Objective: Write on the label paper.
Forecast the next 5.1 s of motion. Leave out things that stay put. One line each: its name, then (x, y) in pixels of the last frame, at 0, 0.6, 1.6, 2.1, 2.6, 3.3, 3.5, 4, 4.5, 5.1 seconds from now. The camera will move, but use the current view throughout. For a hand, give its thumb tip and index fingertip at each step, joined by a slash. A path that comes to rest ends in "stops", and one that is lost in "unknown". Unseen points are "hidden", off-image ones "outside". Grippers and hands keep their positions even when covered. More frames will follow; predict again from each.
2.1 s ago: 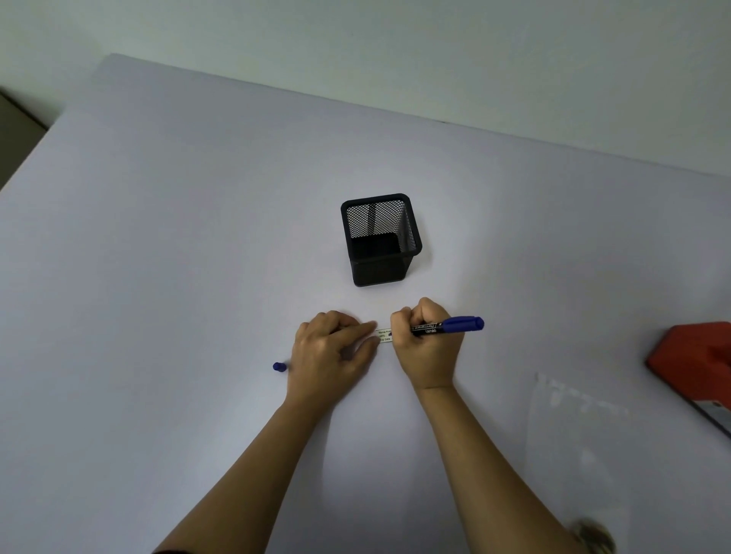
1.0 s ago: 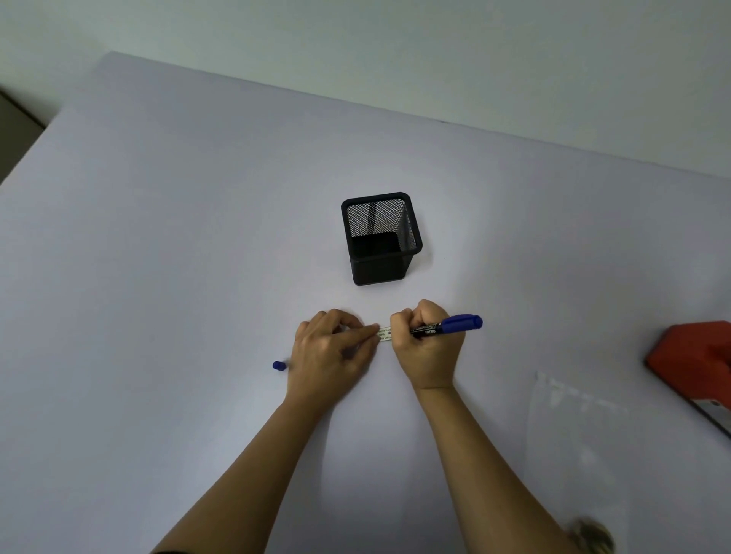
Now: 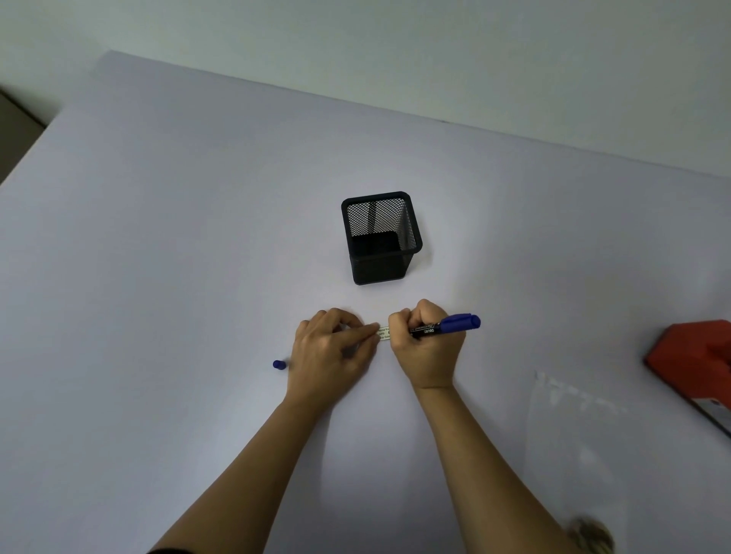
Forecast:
blue marker pen: (434, 328) (432, 328) (437, 330) (436, 330) (439, 331) (440, 330) (439, 329) (440, 328) (488, 317) (477, 340)
left hand: (376, 334)/(374, 326) (375, 335)/(374, 326) (375, 334)/(374, 325) (376, 333)/(374, 325) (375, 334)/(374, 325) (375, 334)/(375, 325) (375, 333)/(375, 325) (375, 334)/(375, 325) (371, 329)/(374, 318) (285, 371)/(285, 354)
right hand: (407, 307)/(411, 331) (406, 309)/(411, 330) (407, 306)/(411, 329) (404, 307)/(410, 330) (407, 308)/(413, 329) (410, 305)/(414, 328) (409, 305)/(413, 329) (410, 305)/(413, 327) (454, 284)/(454, 311) (474, 314)/(462, 327)

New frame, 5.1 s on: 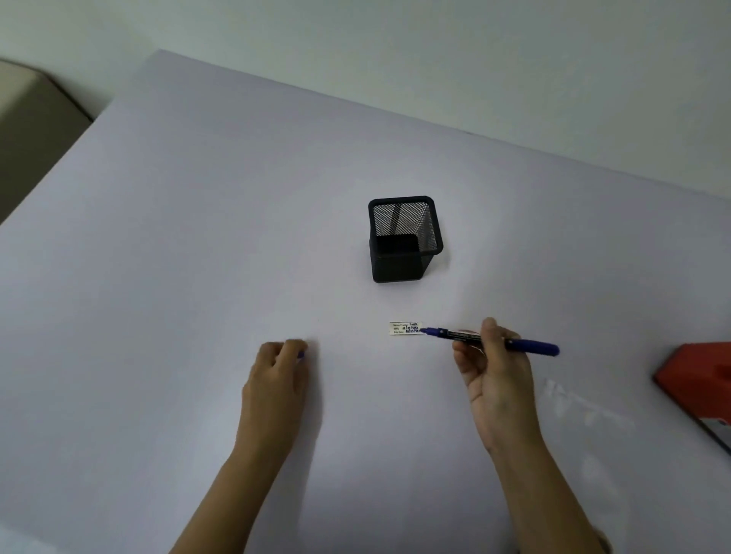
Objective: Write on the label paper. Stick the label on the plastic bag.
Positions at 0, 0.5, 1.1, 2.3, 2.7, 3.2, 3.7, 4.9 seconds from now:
blue marker pen: (490, 340) (448, 333) (447, 341) (407, 231) stops
small blue pen cap: (300, 355) (365, 333) (382, 340) hidden hidden hidden hidden hidden
left hand: (303, 358)/(304, 342) (349, 329)/(364, 324) (373, 325)/(383, 342) (347, 255)/(348, 240) (389, 327)/(388, 315) (388, 321)/(390, 318) (376, 328)/(377, 309) (382, 335)/(382, 321)
right hand: (489, 315)/(476, 327) (449, 323)/(445, 321) (452, 341)/(446, 336) (448, 212)/(457, 179) (412, 335)/(418, 310) (410, 326)/(410, 321) (401, 320)/(397, 312) (399, 327)/(395, 318)

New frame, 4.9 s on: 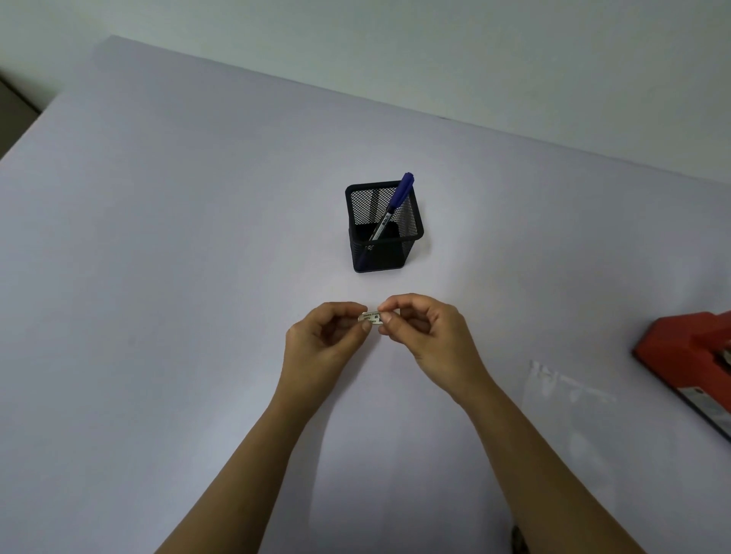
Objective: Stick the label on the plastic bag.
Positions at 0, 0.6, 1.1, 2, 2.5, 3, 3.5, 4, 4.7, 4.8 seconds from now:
small white printed label: (376, 318) (379, 315) (379, 316) (384, 311) (390, 316) (336, 308) (394, 312) (592, 426) (594, 437) (592, 436)
white label backing paper: hidden hidden hidden hidden (387, 335) (372, 305) stops
left hand: (366, 326)/(366, 311) (367, 322)/(362, 307) (359, 315)/(359, 311) (365, 309)/(363, 306) (380, 314)/(375, 309) (313, 311)/(317, 311) (375, 318)/(379, 318) (554, 412)/(561, 416) (564, 418)/(570, 424) (564, 418)/(568, 424)
right hand: (383, 316)/(378, 308) (388, 314)/(382, 306) (385, 316)/(382, 306) (406, 300)/(386, 296) (393, 313)/(387, 301) (388, 303)/(387, 298) (447, 314)/(447, 319) (615, 432)/(614, 430) (610, 468)/(605, 427) (611, 468)/(603, 432)

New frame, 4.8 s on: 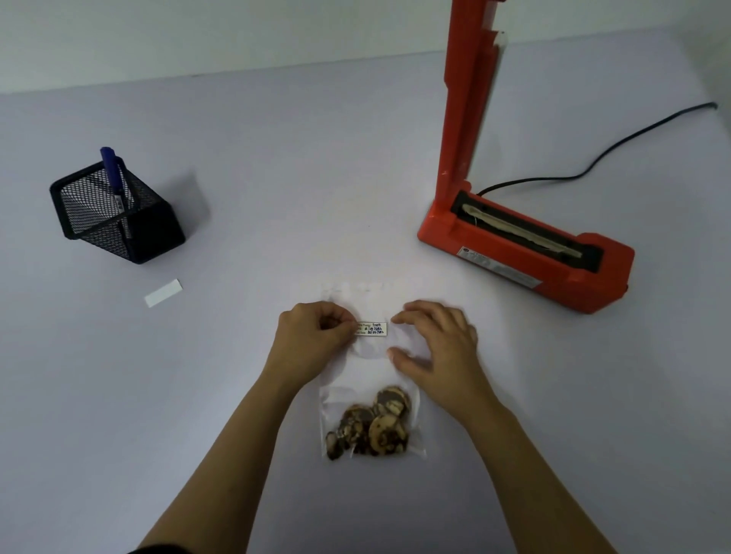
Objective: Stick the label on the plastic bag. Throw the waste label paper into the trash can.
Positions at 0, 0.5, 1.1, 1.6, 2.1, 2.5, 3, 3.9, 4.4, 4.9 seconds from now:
small white printed label: (369, 328) (371, 330) (372, 332) (373, 333) (372, 332) (370, 330) (370, 330) (366, 331) (331, 253) (294, 116)
clear plastic bag of dried slices: (371, 372) (371, 372) (371, 372) (371, 372) (371, 372) (371, 372) (371, 372) (369, 365) (335, 288) (299, 149)
left hand: (352, 321)/(355, 325) (351, 326)/(355, 330) (376, 350)/(372, 318) (369, 353)/(357, 326) (367, 356)/(357, 322) (362, 352)/(351, 318) (363, 356)/(360, 326) (310, 367)/(308, 373) (282, 300)/(287, 302) (253, 148)/(255, 153)
right hand: (393, 349)/(391, 320) (393, 350)/(386, 331) (395, 350)/(387, 333) (395, 350)/(388, 333) (396, 348)/(382, 318) (396, 346)/(385, 305) (396, 350)/(377, 326) (393, 431)/(430, 380) (342, 355)/(380, 302) (297, 177)/(335, 145)

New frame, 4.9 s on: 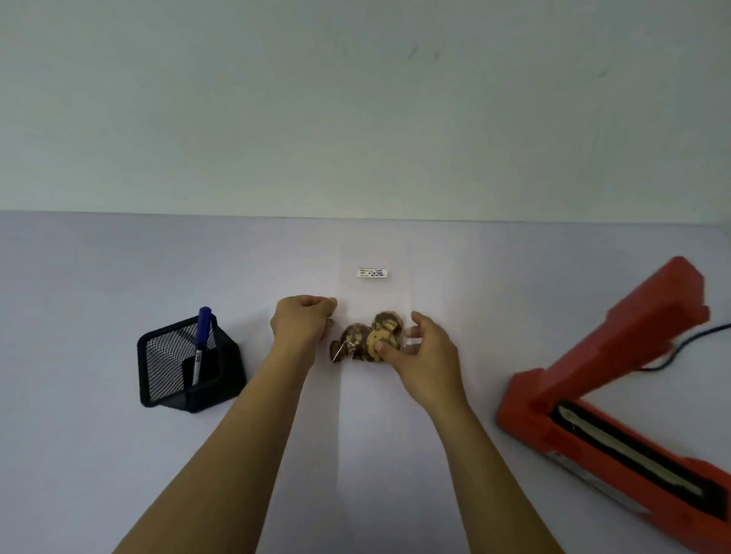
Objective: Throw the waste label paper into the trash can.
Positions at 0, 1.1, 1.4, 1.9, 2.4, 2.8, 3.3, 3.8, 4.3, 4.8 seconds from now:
blue marker pen: (199, 355) (199, 355) (199, 355) (305, 207) (302, 205) (302, 205) (302, 205) (302, 205) (302, 205) hidden
small white printed label: (372, 273) (373, 248) (373, 248) (373, 248) (373, 248) (373, 248) (373, 248) (373, 248) (373, 248) hidden
white label backing paper: (216, 451) (216, 451) (216, 451) (216, 451) (216, 451) (216, 451) (213, 452) (215, 450) outside outside
clear plastic bag of dried slices: (372, 303) (373, 275) (373, 275) (373, 275) (373, 275) (373, 275) (373, 275) (373, 275) (373, 275) hidden
black mesh pen holder: (192, 364) (192, 364) (206, 352) (299, 219) (303, 208) stops
left hand: (332, 301)/(334, 308) (216, 341)/(140, 310) (236, 341)/(155, 310) (325, 207)/(272, 177) (298, 236)/(259, 212) (202, 452)/(193, 428) (193, 457)/(191, 449) (186, 455)/(187, 459) outside outside
right hand: (375, 341)/(411, 307) (383, 351)/(431, 321) (354, 397)/(377, 350) (354, 395)/(377, 350) (352, 396)/(377, 351) (349, 400)/(376, 352) (345, 398)/(371, 352) (345, 396)/(369, 350) outside/(191, 532) outside

